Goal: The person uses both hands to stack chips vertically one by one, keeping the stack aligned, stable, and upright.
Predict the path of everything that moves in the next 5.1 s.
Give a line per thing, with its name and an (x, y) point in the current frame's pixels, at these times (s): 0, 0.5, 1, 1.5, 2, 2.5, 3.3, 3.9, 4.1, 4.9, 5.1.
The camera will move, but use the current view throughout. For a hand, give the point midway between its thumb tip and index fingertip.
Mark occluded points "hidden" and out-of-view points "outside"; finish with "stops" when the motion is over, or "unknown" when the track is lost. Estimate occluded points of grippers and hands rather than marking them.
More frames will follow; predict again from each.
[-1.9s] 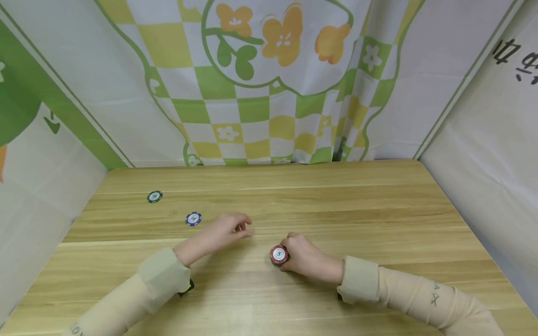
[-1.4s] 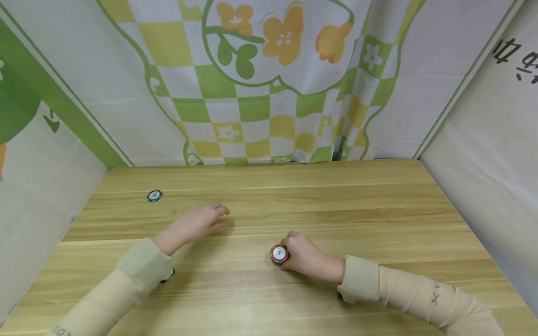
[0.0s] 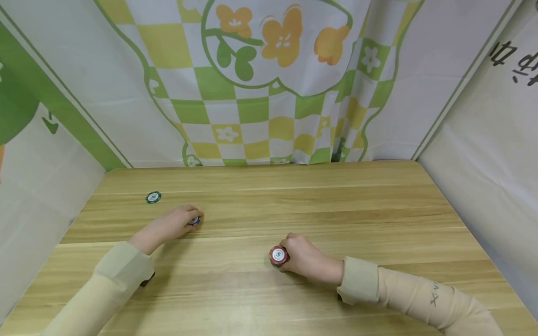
blue poker chip marked 10: (194, 220) (195, 221) (194, 224) (200, 228) (214, 232) (226, 238) (245, 246) (262, 248) (264, 245) (274, 252) (276, 253)
left hand: (194, 220) (192, 220) (193, 222) (199, 229) (212, 234) (225, 238) (241, 239) (252, 240) (254, 239) (263, 244) (264, 245)

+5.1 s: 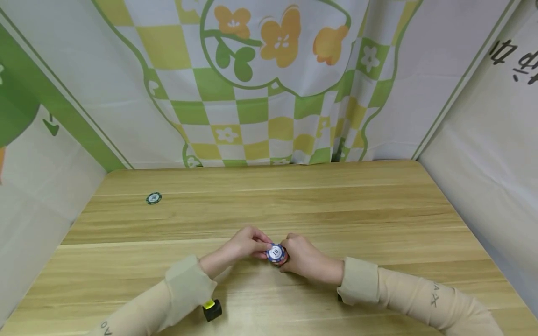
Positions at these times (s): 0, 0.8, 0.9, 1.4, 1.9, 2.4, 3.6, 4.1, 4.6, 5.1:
left hand: (264, 245) (268, 246) (268, 246) (268, 246) (268, 246) (267, 244) (202, 207) (187, 195) (176, 191) (164, 190)

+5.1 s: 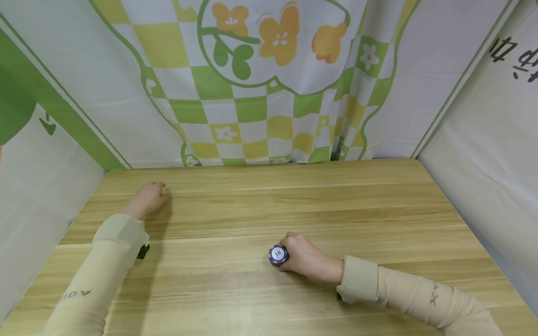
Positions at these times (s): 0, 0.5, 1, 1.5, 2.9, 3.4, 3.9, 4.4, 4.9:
green poker chip marked 20: (156, 196) (158, 196) (157, 197) (157, 199) (187, 209) (201, 215) (218, 225) (229, 233) (244, 244)
left hand: (163, 189) (157, 193) (152, 197) (151, 201) (184, 206) (196, 211) (214, 222) (227, 230) (241, 238)

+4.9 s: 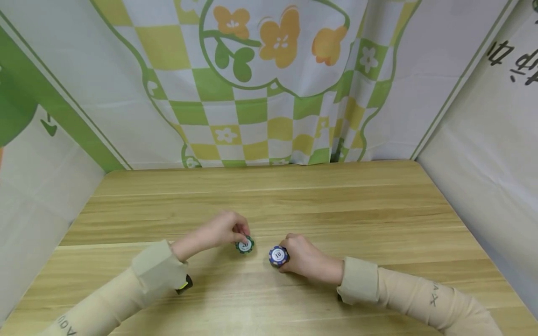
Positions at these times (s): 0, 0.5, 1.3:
green poker chip marked 20: (245, 245) (257, 251) (273, 253)
left hand: (241, 239) (251, 242) (265, 245)

